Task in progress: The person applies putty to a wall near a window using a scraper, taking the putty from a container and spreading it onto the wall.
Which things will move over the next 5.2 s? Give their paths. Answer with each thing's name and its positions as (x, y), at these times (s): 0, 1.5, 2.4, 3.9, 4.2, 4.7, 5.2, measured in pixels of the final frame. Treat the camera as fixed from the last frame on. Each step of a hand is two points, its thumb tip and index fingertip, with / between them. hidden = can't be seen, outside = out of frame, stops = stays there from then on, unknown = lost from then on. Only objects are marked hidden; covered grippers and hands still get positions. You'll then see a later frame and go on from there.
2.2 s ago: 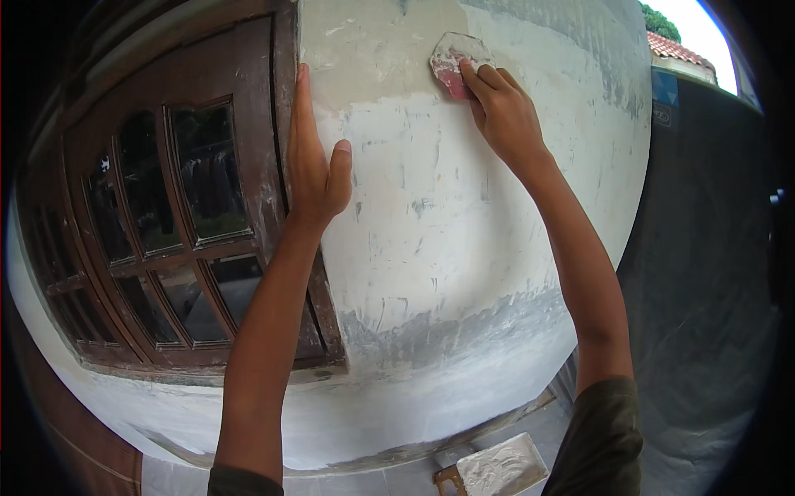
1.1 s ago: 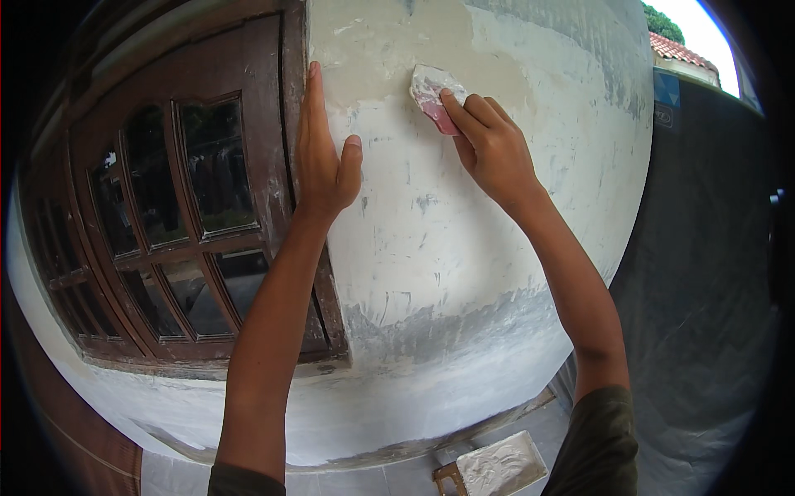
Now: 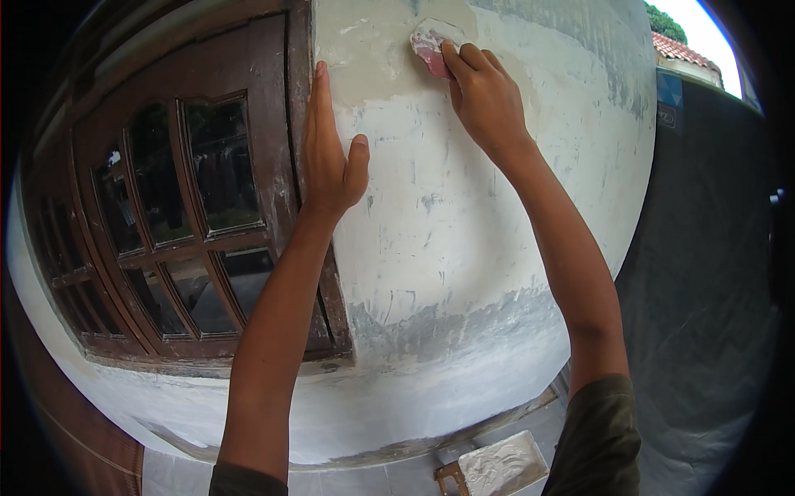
red putty scraper: (435, 46) (421, 83) (451, 86) (480, 25) (473, 29) (474, 51) (489, 33)
left hand: (361, 132)/(321, 68) (365, 135)/(311, 71) (366, 139)/(302, 74) (375, 135)/(311, 71) (374, 136)/(307, 70) (373, 136)/(307, 70) (374, 134)/(313, 70)
right hand: (454, 74)/(445, 44) (430, 123)/(430, 86) (455, 120)/(449, 103) (498, 50)/(493, 23) (492, 53)/(484, 28) (499, 82)/(490, 55) (502, 63)/(497, 35)

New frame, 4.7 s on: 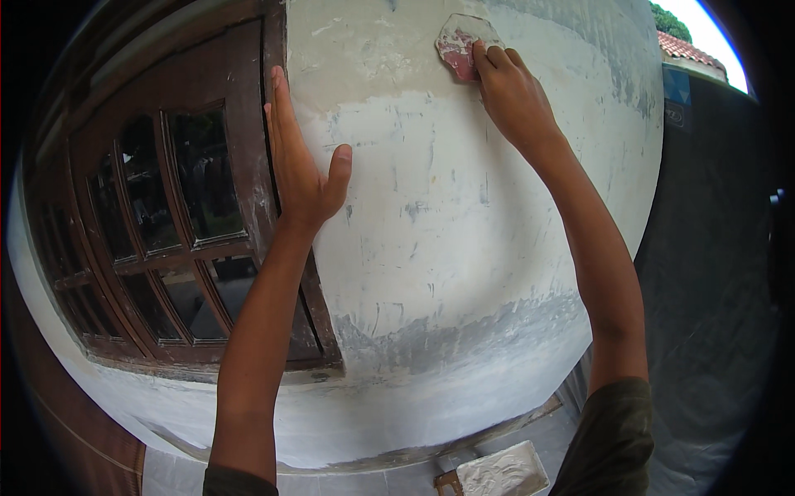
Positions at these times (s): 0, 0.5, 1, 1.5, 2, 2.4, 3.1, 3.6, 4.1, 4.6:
red putty scraper: (465, 47) (478, 26) (455, 53) (455, 20) (448, 65) (459, 68) (440, 97) (425, 62) (428, 48) (425, 129)
right hand: (492, 80)/(482, 51) (494, 58)/(486, 28) (485, 87)/(472, 52) (477, 47)/(469, 18) (474, 96)/(463, 62) (476, 105)/(467, 69) (471, 122)/(458, 86) (456, 92)/(442, 57) (454, 86)/(443, 49) (452, 158)/(438, 119)

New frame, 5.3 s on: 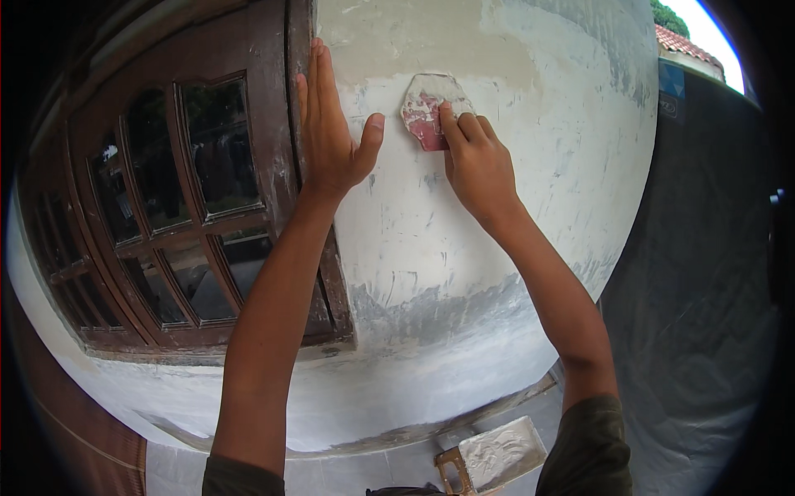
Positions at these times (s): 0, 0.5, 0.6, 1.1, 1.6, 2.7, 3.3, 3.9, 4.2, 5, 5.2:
red putty scraper: (432, 110) (413, 65) (418, 88) (416, 57) (446, 165) (580, 353) (539, 447) (499, 485) (497, 488) (498, 494) outside
right hand: (455, 141)/(447, 104) (439, 97)/(431, 60) (441, 122)/(433, 83) (434, 95)/(429, 57) (450, 201)/(447, 173) (582, 366)/(573, 368) (539, 457)/(540, 454) (504, 495)/(502, 485) outside/(497, 488) outside outside

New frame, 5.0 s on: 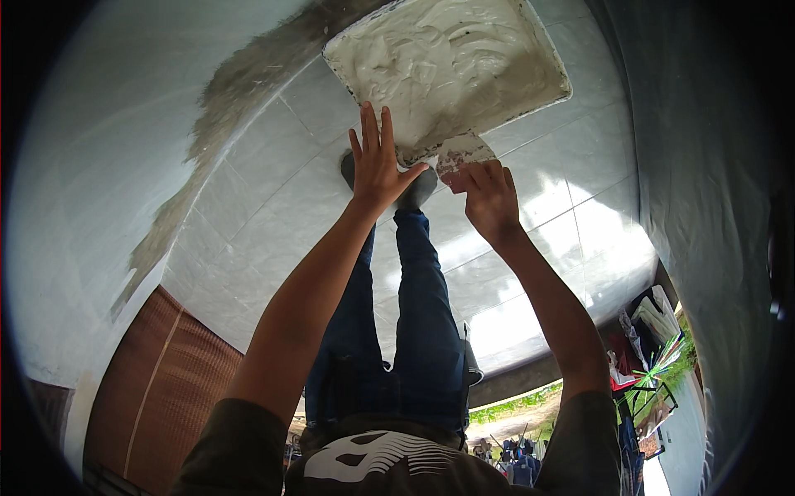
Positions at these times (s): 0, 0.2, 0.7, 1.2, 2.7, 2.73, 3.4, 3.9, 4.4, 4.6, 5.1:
red putty scraper: (463, 160) (473, 178) (486, 138) (529, 138) (450, 101) (452, 98) (451, 135) (471, 110) (475, 134) (467, 136) (482, 130)
right hand: (470, 190)/(459, 170) (481, 203)/(471, 184) (491, 151)/(485, 153) (544, 149)/(542, 138) (450, 88)/(452, 84) (452, 85)/(454, 80) (466, 126)/(455, 118) (489, 109)/(484, 97) (494, 121)/(483, 115) (498, 124)/(489, 118) (497, 120)/(501, 120)

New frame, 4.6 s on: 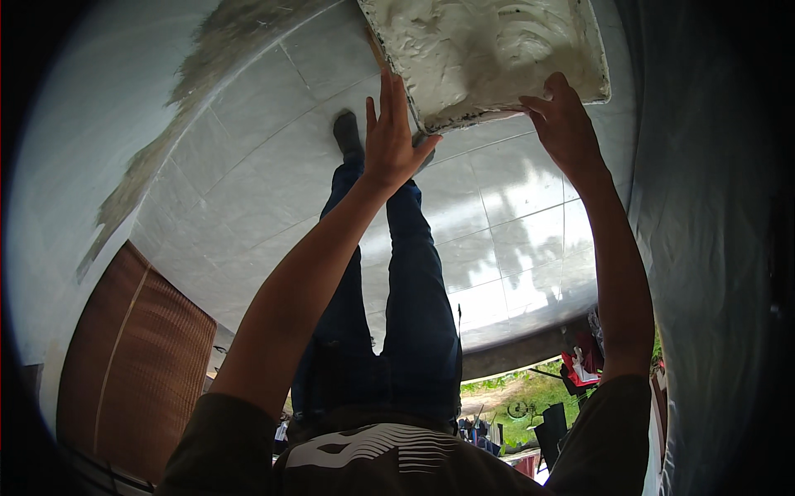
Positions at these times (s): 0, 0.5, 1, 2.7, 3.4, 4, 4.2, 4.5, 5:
red putty scraper: (494, 114) (511, 112) (536, 84) outside (518, 13) (655, 51) hidden hidden hidden
right hand: (530, 110)/(522, 102) (531, 105)/(532, 106) (543, 93)/(544, 89) (465, 5)/(468, 4) (527, 36)/(530, 23) (668, 93)/(661, 43) unknown

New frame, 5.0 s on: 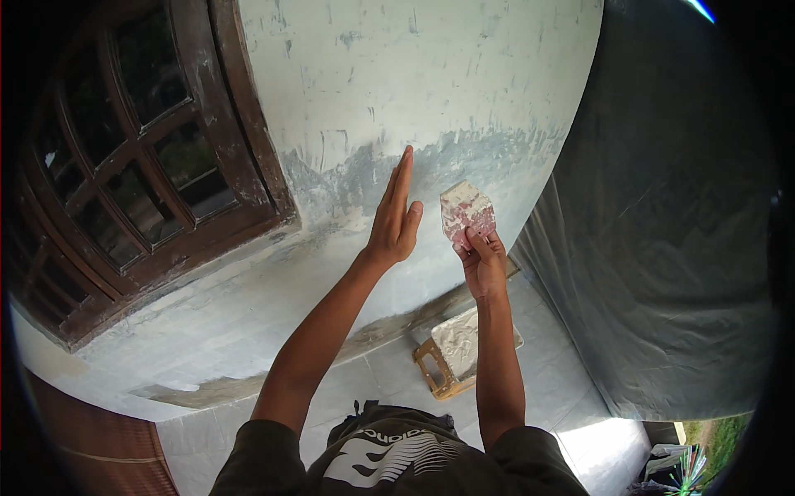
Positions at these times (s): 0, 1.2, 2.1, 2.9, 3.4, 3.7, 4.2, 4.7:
red putty scraper: (467, 215) outside outside outside outside outside outside outside
left hand: (419, 202)/(408, 153) outside outside unknown
right hand: (470, 230)/(471, 218) outside outside outside outside outside outside outside

